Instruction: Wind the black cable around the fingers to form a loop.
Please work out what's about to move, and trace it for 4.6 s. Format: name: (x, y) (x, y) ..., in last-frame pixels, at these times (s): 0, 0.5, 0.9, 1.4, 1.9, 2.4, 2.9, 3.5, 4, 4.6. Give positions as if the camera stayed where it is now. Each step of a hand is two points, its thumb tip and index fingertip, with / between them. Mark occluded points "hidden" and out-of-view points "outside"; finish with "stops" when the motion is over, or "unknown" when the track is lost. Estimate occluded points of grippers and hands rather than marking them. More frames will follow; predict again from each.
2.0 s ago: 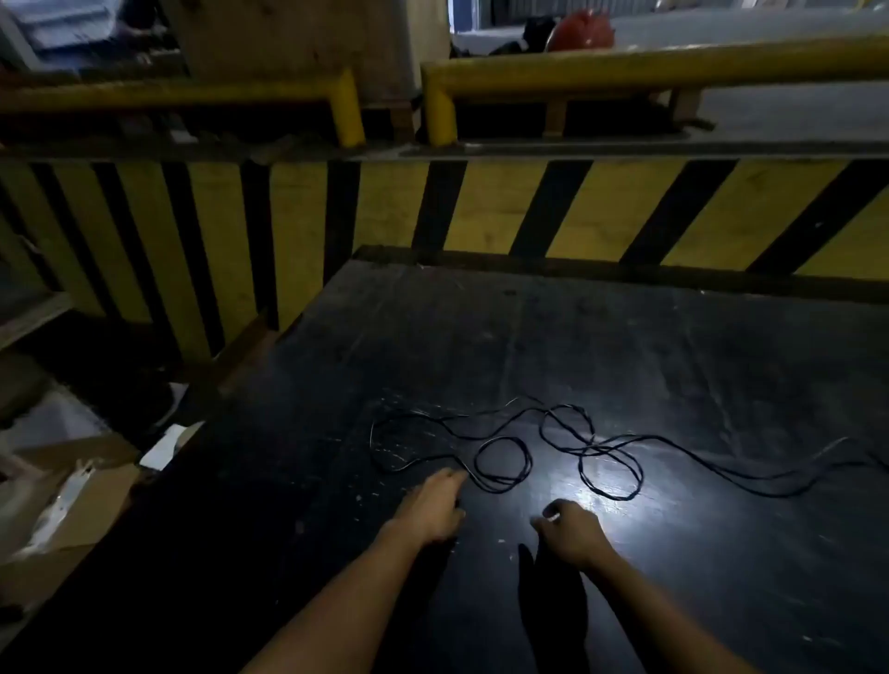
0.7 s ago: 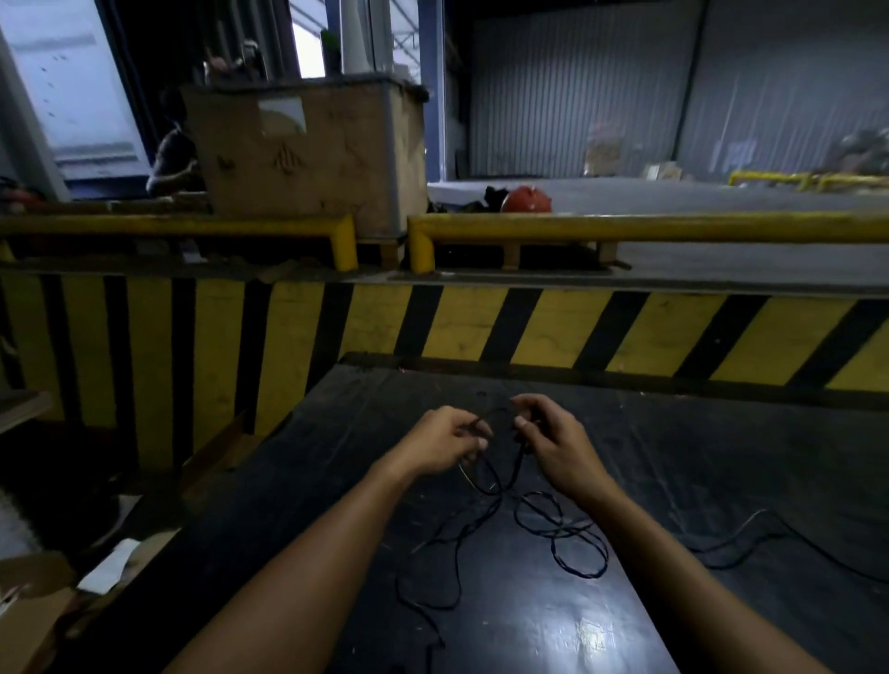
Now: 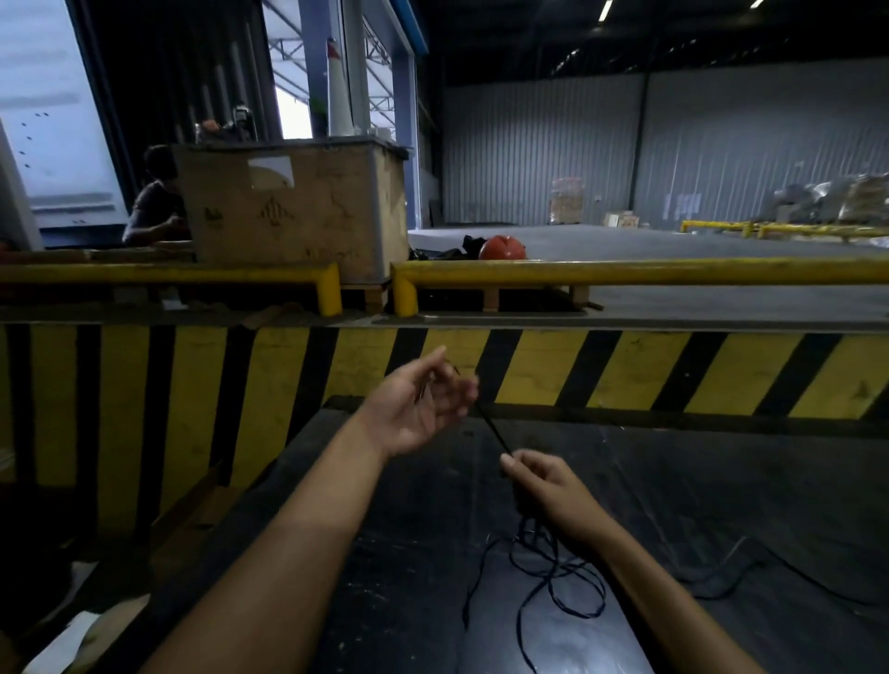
black cable: (539, 542) (557, 540) (558, 534) (588, 550) (468, 446) (475, 417) (586, 552) (534, 318) (527, 396) (518, 392)
left hand: (449, 350)/(455, 374) (444, 388)/(451, 389) (477, 355)/(519, 358) (466, 398)/(481, 408) (478, 283)/(508, 270) (504, 361)/(548, 371) (479, 350)/(494, 359) (550, 260)/(578, 252) (566, 346)/(595, 360) (532, 367)/(549, 384)
right hand: (500, 456)/(511, 485) (512, 452)/(515, 473) (520, 374)/(508, 388) (538, 395)/(538, 407) (460, 507)/(465, 528) (543, 368)/(535, 384) (532, 422)/(535, 441) (492, 471)/(503, 498) (604, 329)/(598, 343) (574, 384)/(572, 391)

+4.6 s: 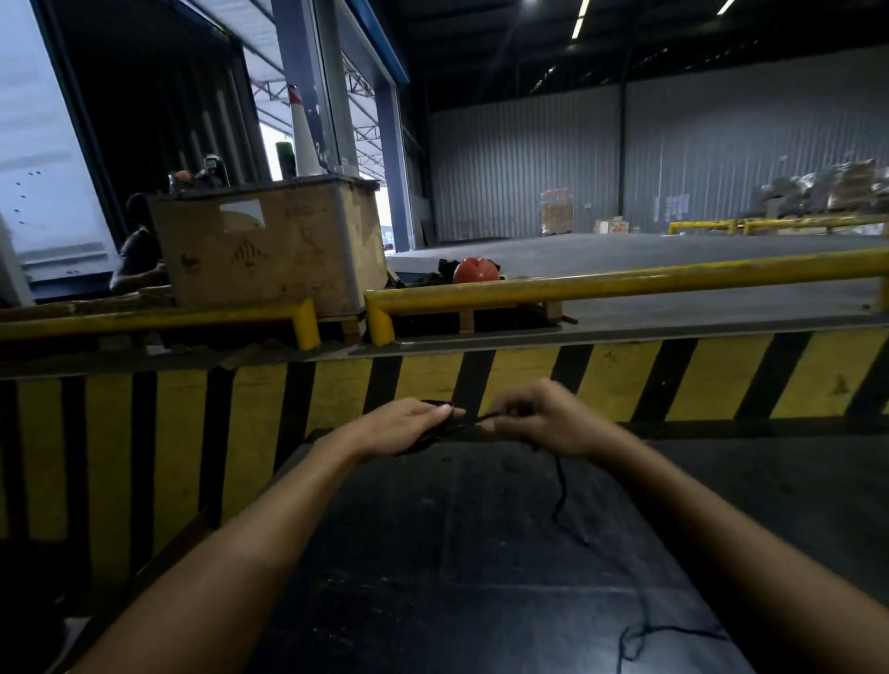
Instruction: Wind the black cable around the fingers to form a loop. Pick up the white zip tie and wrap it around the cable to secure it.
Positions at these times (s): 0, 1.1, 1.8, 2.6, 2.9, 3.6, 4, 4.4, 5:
black cable: (442, 428) (460, 435) (446, 442) (434, 463) (491, 380) (521, 462) (561, 513) (596, 621) outside
left hand: (450, 403)/(469, 419) (474, 380)/(516, 390) (470, 391)/(503, 407) (470, 426)/(477, 450) (491, 316)/(550, 315) (523, 396)/(544, 472) (548, 425)/(548, 480) (592, 514)/(600, 585) outside
right hand: (483, 420)/(481, 427) (525, 356)/(525, 371) (511, 364)/(522, 369) (566, 381)/(564, 387) (549, 415)/(529, 437) (567, 408)/(549, 432) (590, 469)/(569, 469) (615, 593)/(593, 571) outside

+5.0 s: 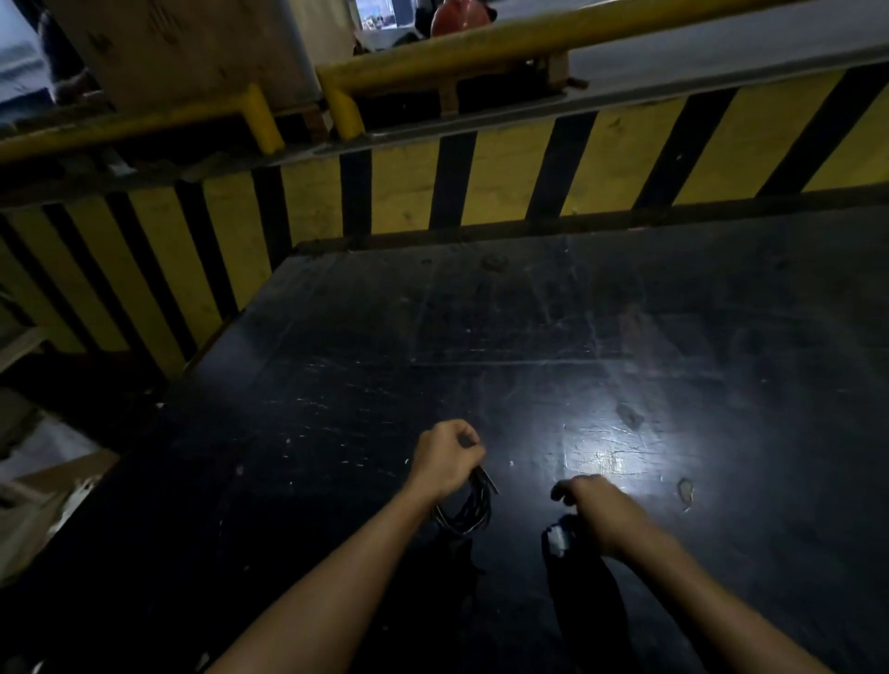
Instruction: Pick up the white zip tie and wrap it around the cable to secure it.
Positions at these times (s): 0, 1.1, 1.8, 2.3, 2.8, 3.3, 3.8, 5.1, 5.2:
black cable: (464, 500) (450, 374) (489, 309) (501, 292) (513, 304) (510, 310) (511, 292) (505, 416) (504, 430)
white zip tie: (558, 539) (520, 307) (544, 236) (540, 237) (525, 230) (532, 243) (530, 228) (538, 402) (536, 417)
left hand: (481, 448)/(480, 449) (507, 307)/(496, 333) (522, 220)/(515, 250) (508, 197)/(522, 206) (519, 202)/(530, 253) (524, 219)/(519, 267) (508, 212)/(508, 250) (514, 413)/(503, 376) (517, 426)/(504, 377)
right hand: (564, 514)/(552, 492) (519, 304)/(509, 312) (610, 236)/(585, 240) (552, 236)/(550, 218) (522, 229)/(520, 225) (508, 281)/(531, 225) (523, 286)/(536, 266) (599, 507)/(614, 490) (597, 515)/(611, 511)

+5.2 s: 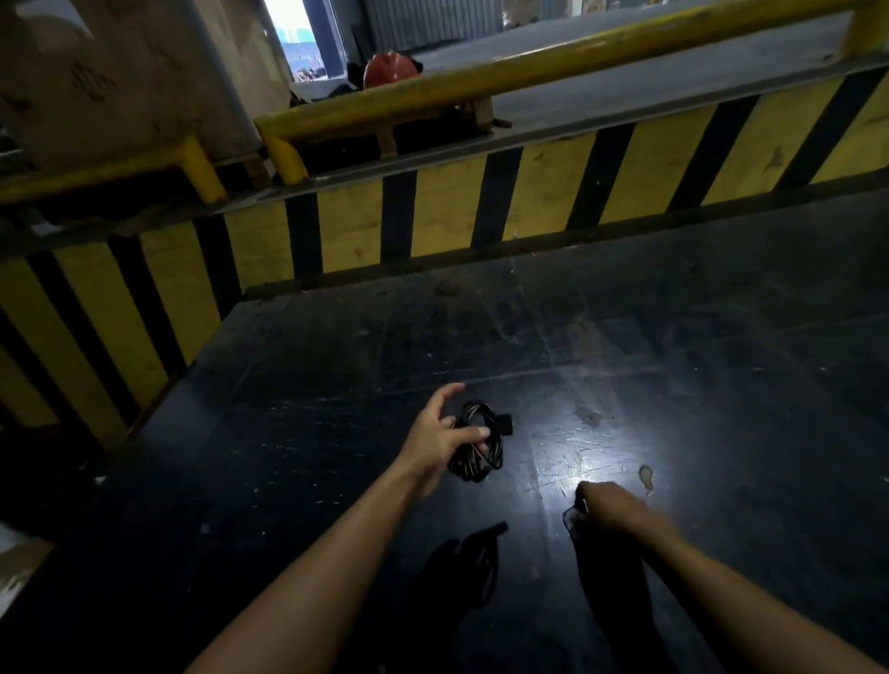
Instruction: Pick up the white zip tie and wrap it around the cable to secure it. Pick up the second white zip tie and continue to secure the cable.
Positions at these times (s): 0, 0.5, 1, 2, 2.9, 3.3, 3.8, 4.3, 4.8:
black cable: (475, 442) (493, 443) (479, 374) (477, 304) (507, 342) (534, 369) (528, 368) (531, 366) (519, 386)
white zip tie: (503, 424) (529, 430) (522, 364) hidden (464, 373) (491, 397) (489, 393) (496, 398) (481, 409)
white zip tie: (574, 520) (533, 383) (477, 316) (484, 256) (481, 264) (517, 298) (514, 320) (509, 317) (505, 342)
left hand: (487, 436)/(469, 392) (519, 408)/(522, 408) (500, 331)/(506, 340) (463, 299)/(487, 257) (494, 317)/(508, 310) (524, 351)/(543, 343) (521, 343)/(531, 339) (520, 344)/(534, 341) (516, 347)/(525, 349)
right hand: (571, 513)/(583, 507) (528, 386)/(541, 379) (501, 341)/(498, 325) (529, 266)/(531, 272) (514, 276)/(512, 289) (544, 310)/(546, 318) (533, 358)/(525, 332) (531, 333)/(532, 302) (532, 362)/(528, 358)

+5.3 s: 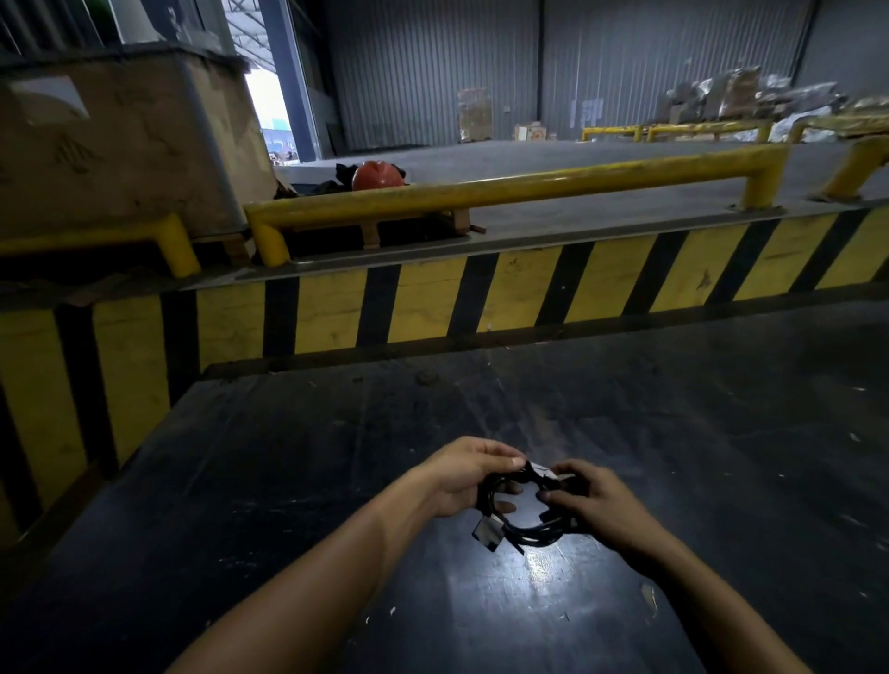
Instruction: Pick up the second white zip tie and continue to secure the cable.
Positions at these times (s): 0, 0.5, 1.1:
black cable: (526, 506) (513, 555) (478, 559)
left hand: (523, 468)/(530, 464) (491, 558)/(488, 547) (460, 547)/(451, 545)
right hand: (544, 500)/(540, 483) (527, 560)/(529, 548) (489, 553)/(508, 535)

